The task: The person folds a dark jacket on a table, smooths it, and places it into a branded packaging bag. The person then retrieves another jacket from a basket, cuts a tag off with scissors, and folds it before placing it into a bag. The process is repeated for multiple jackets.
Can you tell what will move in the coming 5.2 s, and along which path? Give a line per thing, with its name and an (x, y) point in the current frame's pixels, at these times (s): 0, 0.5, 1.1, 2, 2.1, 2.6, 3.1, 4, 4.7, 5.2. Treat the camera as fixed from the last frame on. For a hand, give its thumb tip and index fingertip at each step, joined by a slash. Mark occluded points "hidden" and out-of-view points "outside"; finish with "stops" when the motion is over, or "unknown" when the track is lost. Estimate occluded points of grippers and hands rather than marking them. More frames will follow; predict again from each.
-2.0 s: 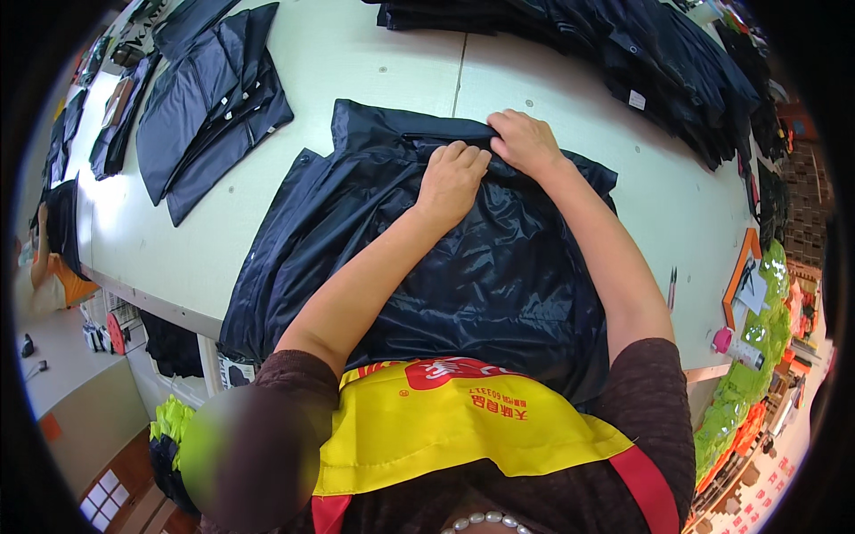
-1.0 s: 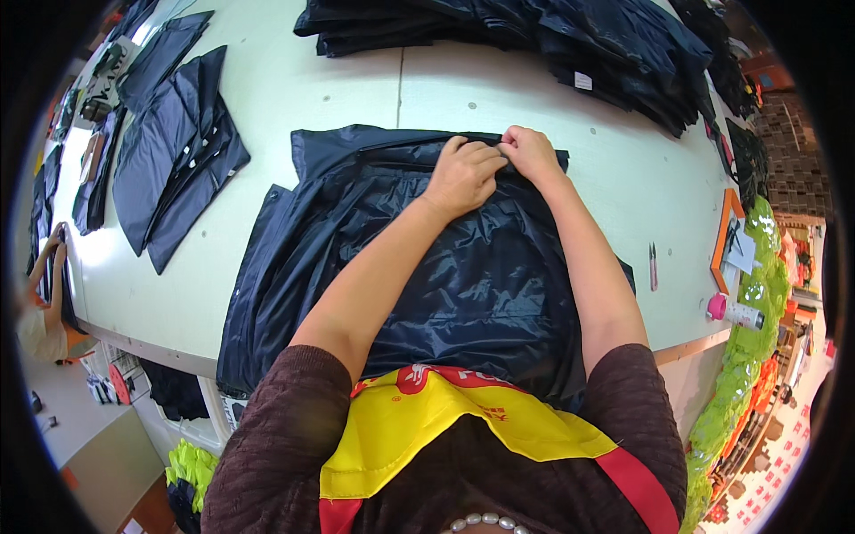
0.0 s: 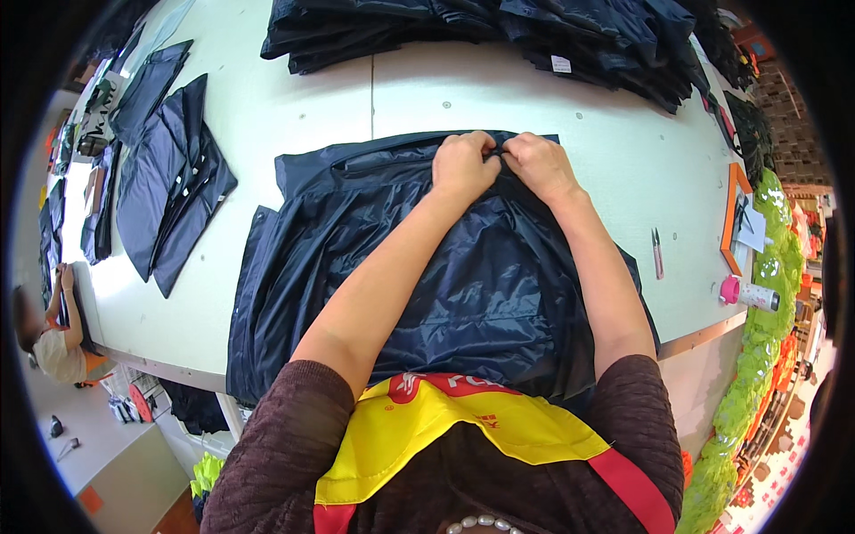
dark navy jacket: (441, 267) (414, 267) (421, 268) (415, 282) (416, 277) (435, 287) (387, 345) (400, 272) (384, 291) (374, 289)
small pink thread snips: (657, 252) (657, 252) (657, 252) (708, 258) (693, 235) (608, 259) (575, 271) (494, 298) (367, 312) (374, 312)
left hand: (493, 158)/(490, 147) (508, 152)/(503, 150) (299, 164)/(272, 159) (289, 256)/(275, 253) (292, 266)/(271, 269) (281, 341)/(268, 323) (85, 369)/(71, 328) (354, 382)/(321, 366) (291, 391)/(305, 379) (329, 375)/(338, 368)
right hand: (508, 156)/(513, 152) (520, 158)/(519, 146) (522, 142)/(525, 133) (702, 253)/(694, 244) (686, 251)/(680, 240) (588, 275)/(605, 259) unknown

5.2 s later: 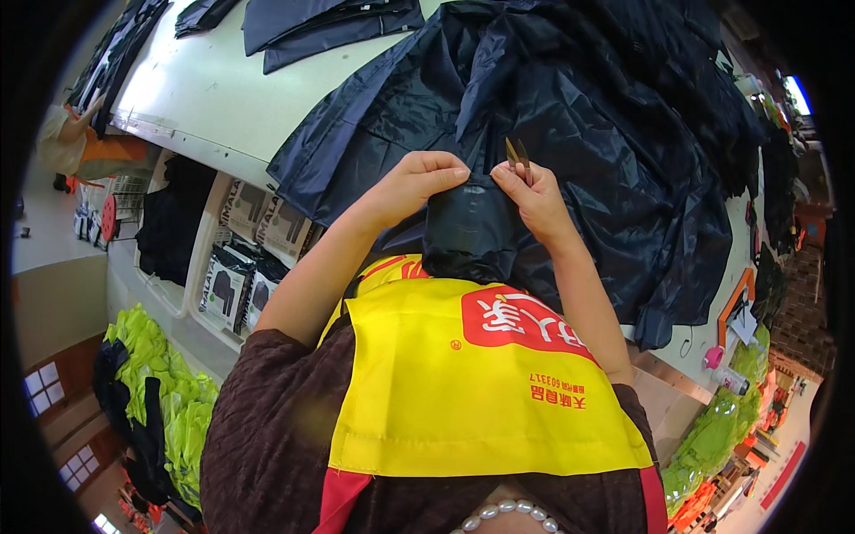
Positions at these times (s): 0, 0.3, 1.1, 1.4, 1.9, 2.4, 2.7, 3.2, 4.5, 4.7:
dark navy jacket: (534, 140) (530, 143) (532, 147) (529, 149) (524, 149) (524, 148) (522, 144) (507, 140) (447, 151) (446, 146)
small pink thread snips: (517, 160) (505, 191) (498, 212) (529, 226) (504, 207) (525, 200) (517, 202) (504, 204) (409, 235) (369, 226)
left hand: (462, 176)/(467, 180) (456, 170)/(465, 178) (476, 185)/(477, 197) (471, 181)/(469, 197) (472, 180)/(473, 195) (471, 177)/(474, 194) (463, 250)/(465, 217) (462, 166)/(446, 166) (284, 206)/(288, 208) (293, 200)/(302, 202)
right hand: (495, 171)/(489, 174) (491, 197)/(494, 178) (497, 208)/(499, 203) (506, 226)/(501, 217) (507, 223)/(518, 205) (516, 212)/(523, 201) (498, 189)/(500, 190) (472, 225)/(501, 214) (386, 264)/(402, 257) (352, 247)/(367, 246)

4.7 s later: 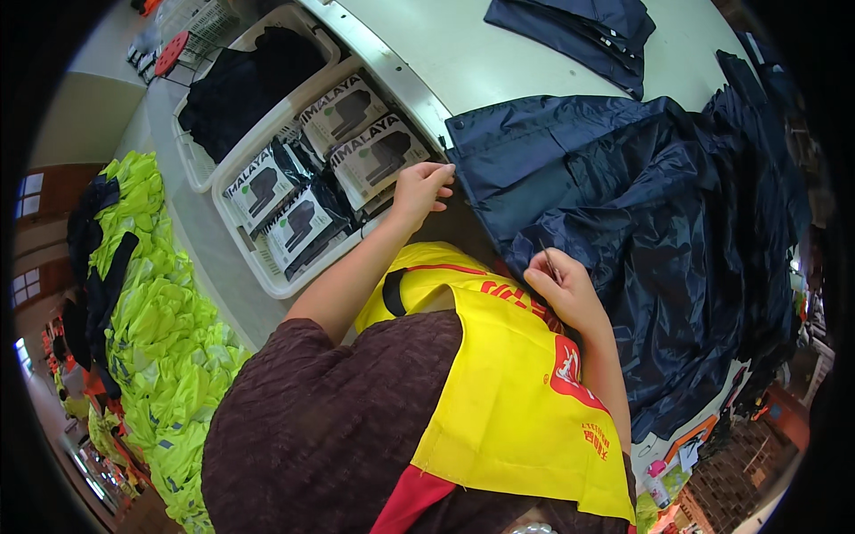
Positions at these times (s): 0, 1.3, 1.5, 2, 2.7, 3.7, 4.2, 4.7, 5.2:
dark navy jacket: (628, 234) (631, 231) (632, 231) (625, 228) (624, 226) (625, 227) (671, 266) (669, 303) (602, 240)
small pink thread snips: (550, 264) (509, 236) (508, 214) (487, 215) (478, 250) hidden hidden hidden (625, 435)
left hand: (451, 167)/(452, 172) (447, 156)/(446, 164) (441, 159)/(441, 166) (442, 160)/(436, 162) (437, 175)/(441, 180) (437, 186)/(442, 190) (508, 222)/(522, 205) (591, 326)/(600, 324) (492, 125)/(488, 115)
right hand: (527, 274)/(531, 276) (489, 240)/(489, 249) (497, 225)/(489, 233) (487, 220)/(474, 232) (459, 209)/(450, 223) (444, 179)/(450, 210) (520, 279)/(510, 272) (646, 419)/(642, 414) (627, 430)/(624, 421)

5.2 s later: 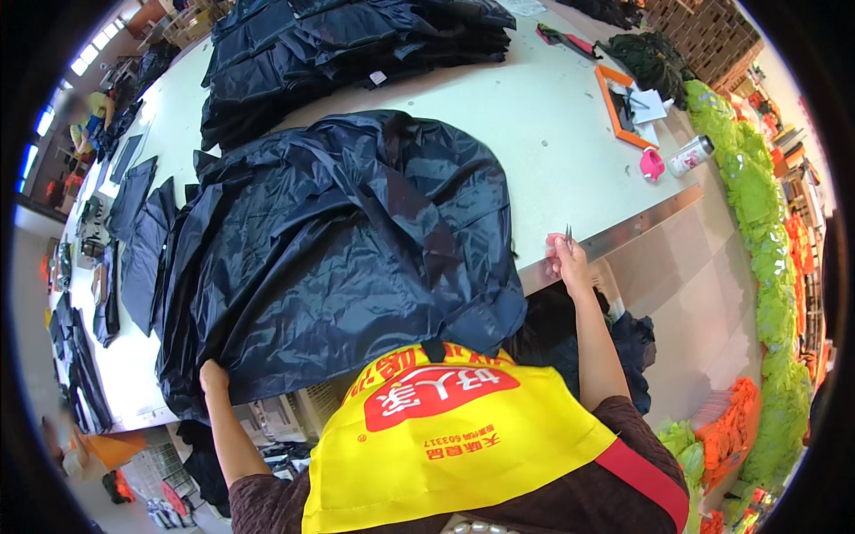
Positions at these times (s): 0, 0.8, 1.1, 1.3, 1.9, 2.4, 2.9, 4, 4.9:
dark navy jacket: (341, 254) (361, 243) (352, 245) (346, 251) (331, 252) (322, 252) (321, 260) (325, 257) (352, 246)
small pink thread snips: (569, 239) (510, 232) (473, 229) (439, 261) (426, 255) (382, 295) (389, 317) (418, 279) (410, 211)
left hand: (219, 359)/(217, 356) (379, 251)/(392, 241) (386, 266)/(400, 261) (386, 283)/(402, 278) (390, 300)/(402, 288) (382, 274)/(395, 283) (393, 282)/(402, 293) (390, 275)/(401, 290) (411, 287)/(404, 271)
right hand: (559, 239)/(550, 239) (553, 178)/(566, 173) (461, 248)/(457, 232) (434, 280)/(431, 274) (425, 270)/(430, 273) (405, 296)/(403, 279) (411, 306)/(413, 300) (437, 278)/(438, 270) (395, 239)/(403, 231)

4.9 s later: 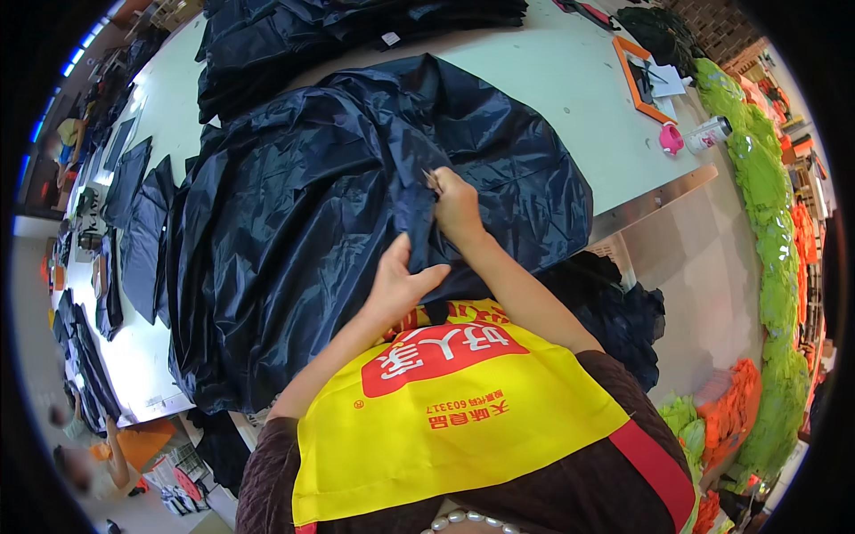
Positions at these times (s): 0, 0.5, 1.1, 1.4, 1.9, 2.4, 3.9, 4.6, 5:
dark navy jacket: (367, 220) (380, 214) (375, 230) (347, 221) (290, 259) (257, 359) (309, 220) (304, 204) (295, 219)
small pink thread snips: (433, 180) (440, 206) (608, 196) (593, 176) (570, 147) (564, 141) stops
left hand: (434, 261)/(425, 244) (396, 296)/(388, 284) (192, 287)/(186, 282) (327, 119)/(297, 114) (339, 276)/(327, 252) (298, 466)/(292, 453) (302, 286)/(267, 272) (327, 287)/(287, 278) (367, 229)/(376, 232)
right hand: (411, 210)/(420, 201) (431, 222)/(441, 217) (581, 193)/(586, 194) (469, 319)/(469, 311) (569, 156)/(575, 141) (276, 208)/(255, 216) (451, 191)/(496, 155) (432, 74)/(440, 81) (358, 209)/(365, 211)

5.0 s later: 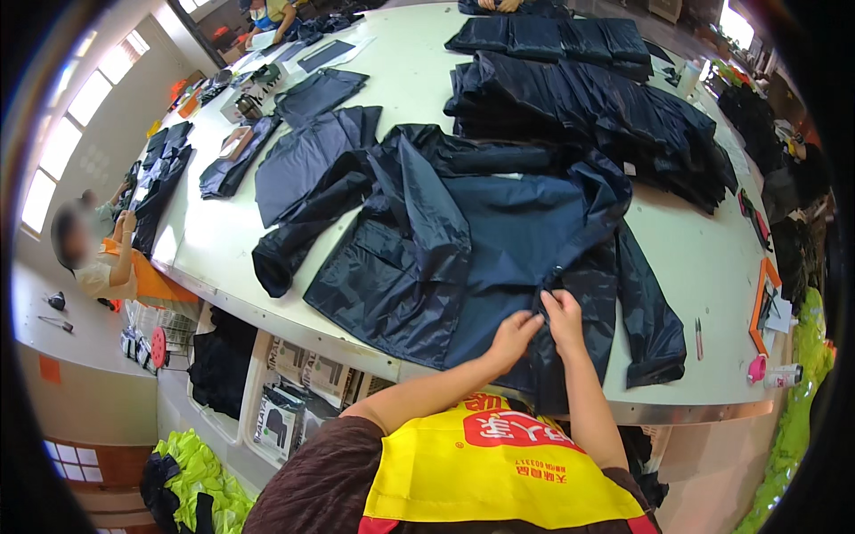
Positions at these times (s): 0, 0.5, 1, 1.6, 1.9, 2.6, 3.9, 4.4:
dark navy jacket: (488, 260) (490, 258) (503, 266) (507, 279) (502, 275) (490, 282) (482, 279) (494, 289)
left hand: (542, 316)/(540, 320) (558, 339)/(554, 352) (568, 332)/(563, 348) (564, 318)/(557, 336) (554, 297)/(554, 316) (561, 318)/(547, 326) (450, 341)/(457, 329) (513, 323)/(519, 330)
right hand: (543, 294)/(544, 298) (568, 317)/(581, 299) (566, 343)/(567, 338) (566, 341)/(568, 334) (554, 355)/(554, 353) (559, 342)/(549, 350) (518, 308)/(513, 303) (535, 339)/(530, 330)

